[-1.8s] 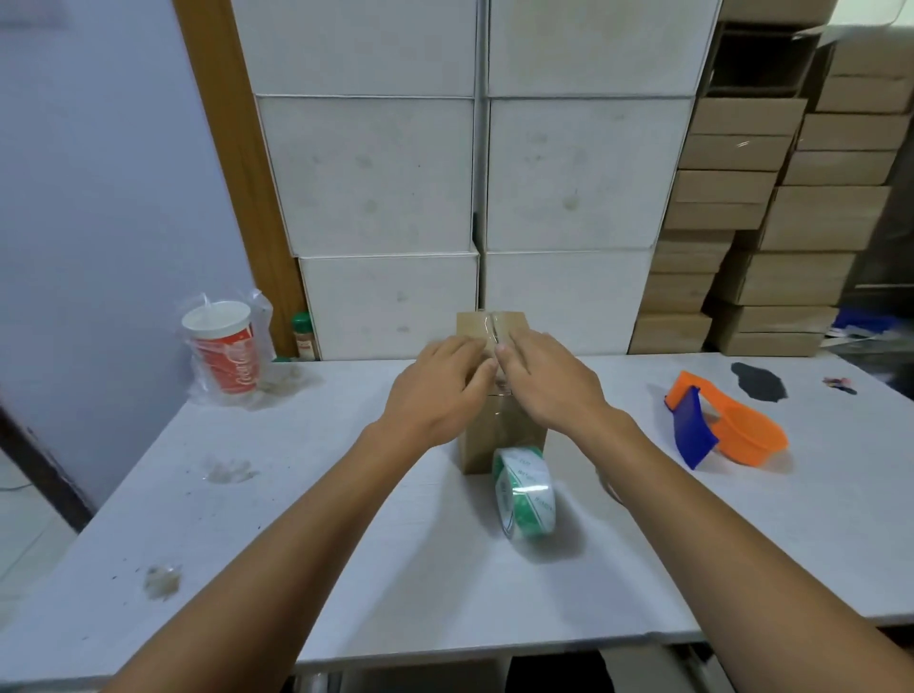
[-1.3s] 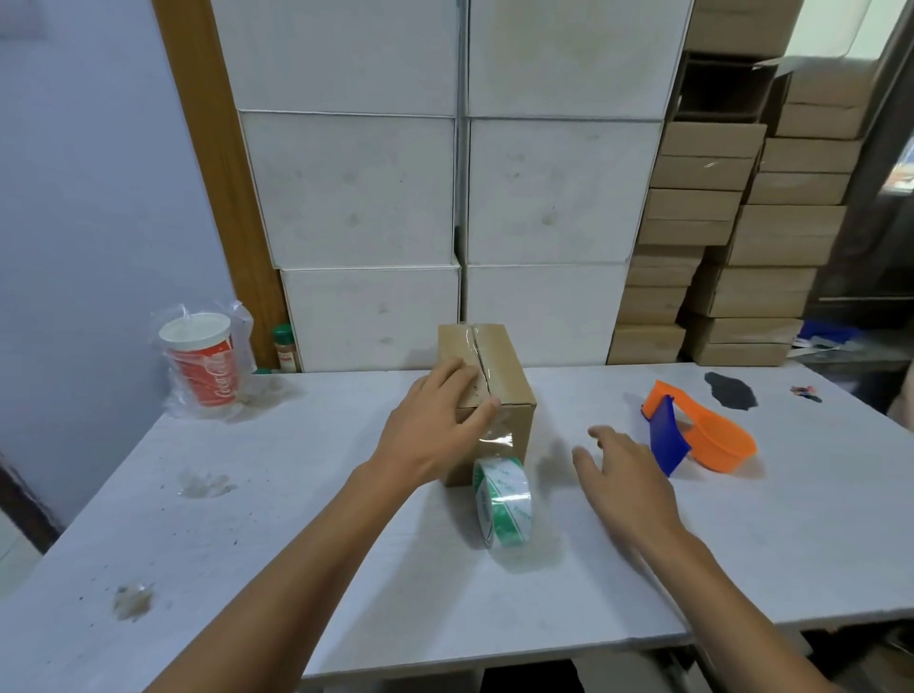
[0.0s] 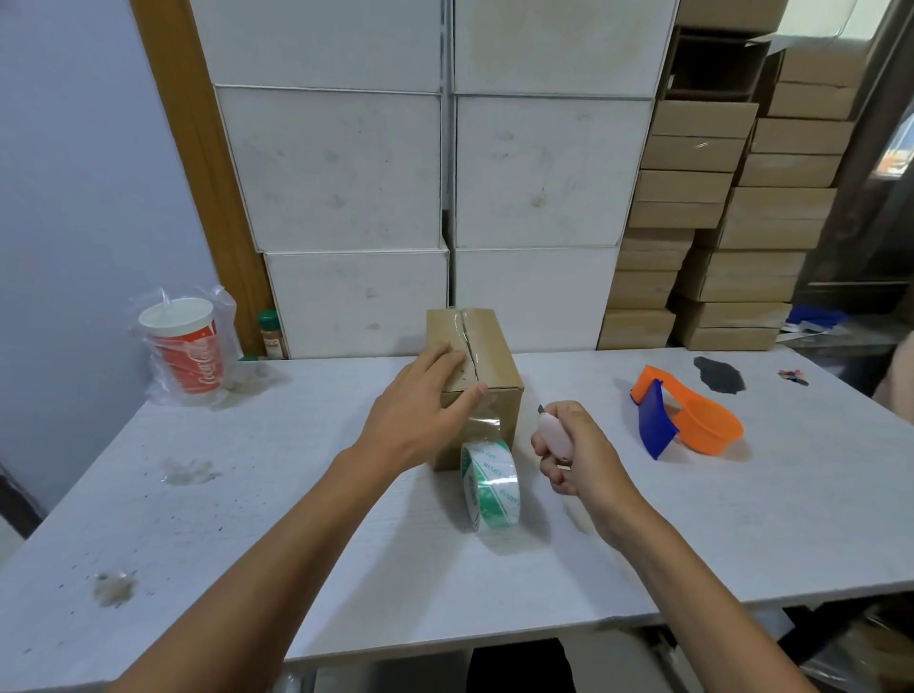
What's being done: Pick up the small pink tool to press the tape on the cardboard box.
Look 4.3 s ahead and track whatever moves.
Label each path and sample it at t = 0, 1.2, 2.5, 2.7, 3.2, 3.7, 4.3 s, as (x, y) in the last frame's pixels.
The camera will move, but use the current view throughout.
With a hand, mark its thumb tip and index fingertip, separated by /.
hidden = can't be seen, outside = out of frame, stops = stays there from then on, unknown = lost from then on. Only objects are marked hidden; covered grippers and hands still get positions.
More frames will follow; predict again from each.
small pink oval cutter: (556, 436) (517, 419) (484, 417) (477, 417) (472, 417) (471, 416) hidden
left hand: (479, 380)/(463, 351) (487, 440)/(488, 431) (468, 429)/(488, 426) (461, 423)/(485, 429) (464, 420)/(483, 431) (464, 420)/(483, 430) (455, 417)/(475, 426)
right hand: (550, 411)/(538, 424) (502, 415)/(499, 408) (476, 417)/(481, 416) (473, 418)/(475, 416) (475, 418)/(474, 419) (475, 417)/(475, 419) (487, 422)/(487, 421)

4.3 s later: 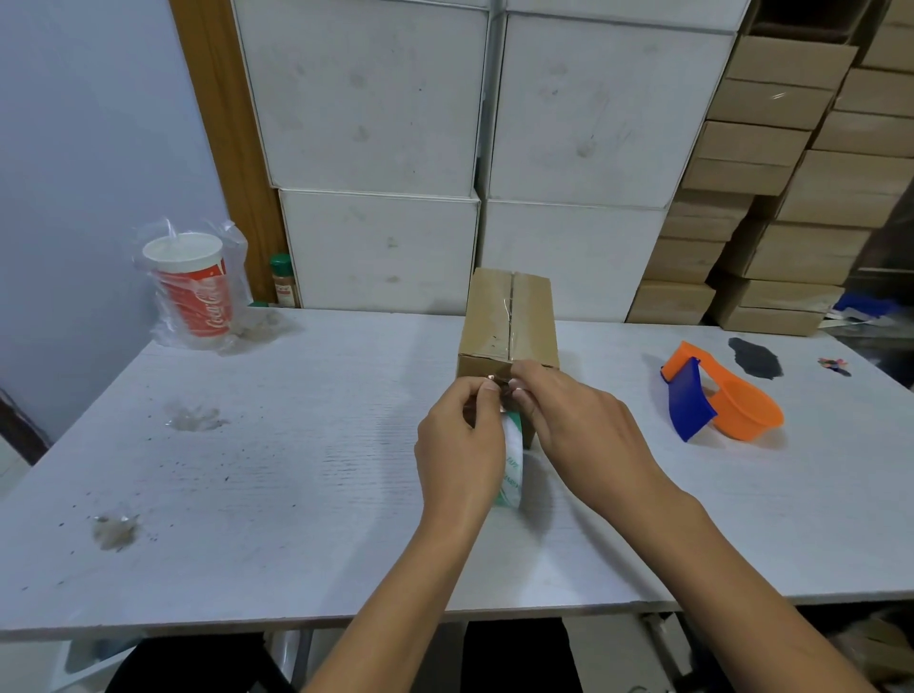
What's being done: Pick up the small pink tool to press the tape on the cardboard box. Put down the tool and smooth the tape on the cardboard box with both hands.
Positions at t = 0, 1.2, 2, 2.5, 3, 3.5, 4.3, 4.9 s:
small pink oval cutter: hidden (566, 410) (570, 433) (572, 450) stops
left hand: (482, 382)/(504, 393) (503, 400)/(514, 403) (508, 410)/(492, 380) (502, 410)/(499, 395) (492, 368)/(495, 337) (490, 367)/(498, 349) (490, 363)/(496, 355) (480, 364)/(480, 349)
right hand: (518, 390)/(517, 389) (556, 414)/(553, 408) (549, 369)/(555, 333) (496, 382)/(494, 343) (505, 380)/(504, 340) (513, 378)/(506, 340) (521, 372)/(511, 351) (577, 375)/(578, 355)

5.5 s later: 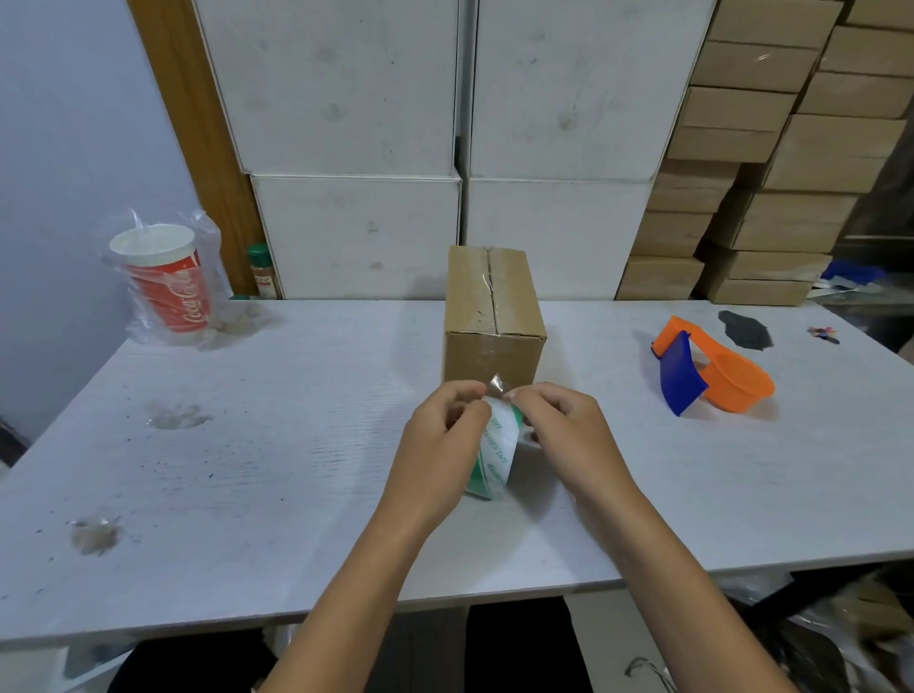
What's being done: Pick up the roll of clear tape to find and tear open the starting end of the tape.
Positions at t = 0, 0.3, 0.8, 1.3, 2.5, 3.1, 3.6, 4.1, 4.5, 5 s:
roll of clear tape with green and white core: (493, 450) (493, 455) (496, 463) (495, 466) (500, 464) (497, 468) (499, 465) (494, 466) stops
left hand: (479, 399)/(495, 386) (483, 402)/(502, 395) (485, 413)/(502, 407) (485, 416)/(500, 407) (485, 403)/(478, 375) (490, 413)/(503, 403) (488, 411)/(500, 409) (470, 416)/(491, 399) (478, 418)/(491, 402) (477, 414)/(481, 397)
right hand: (514, 392)/(496, 406) (512, 398)/(489, 411) (511, 402)/(493, 415) (507, 397)/(495, 415) (507, 397)/(499, 418) (506, 400)/(489, 416) (512, 402)/(513, 396) (509, 412)/(498, 416) (505, 413)/(485, 414) (500, 412)/(489, 420)

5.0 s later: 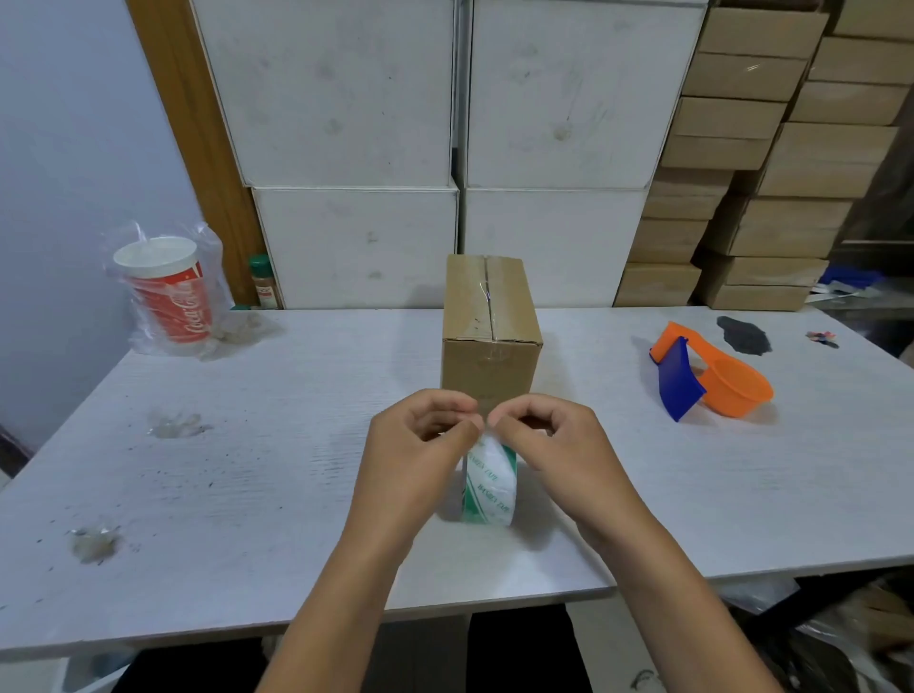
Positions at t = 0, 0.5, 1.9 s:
roll of clear tape with green and white core: (490, 479) (494, 484) (487, 454)
left hand: (474, 420)/(477, 403) (472, 441)/(469, 401) (443, 472)/(456, 471)
right hand: (497, 418)/(486, 425) (485, 431)/(502, 407) (456, 485)/(456, 465)

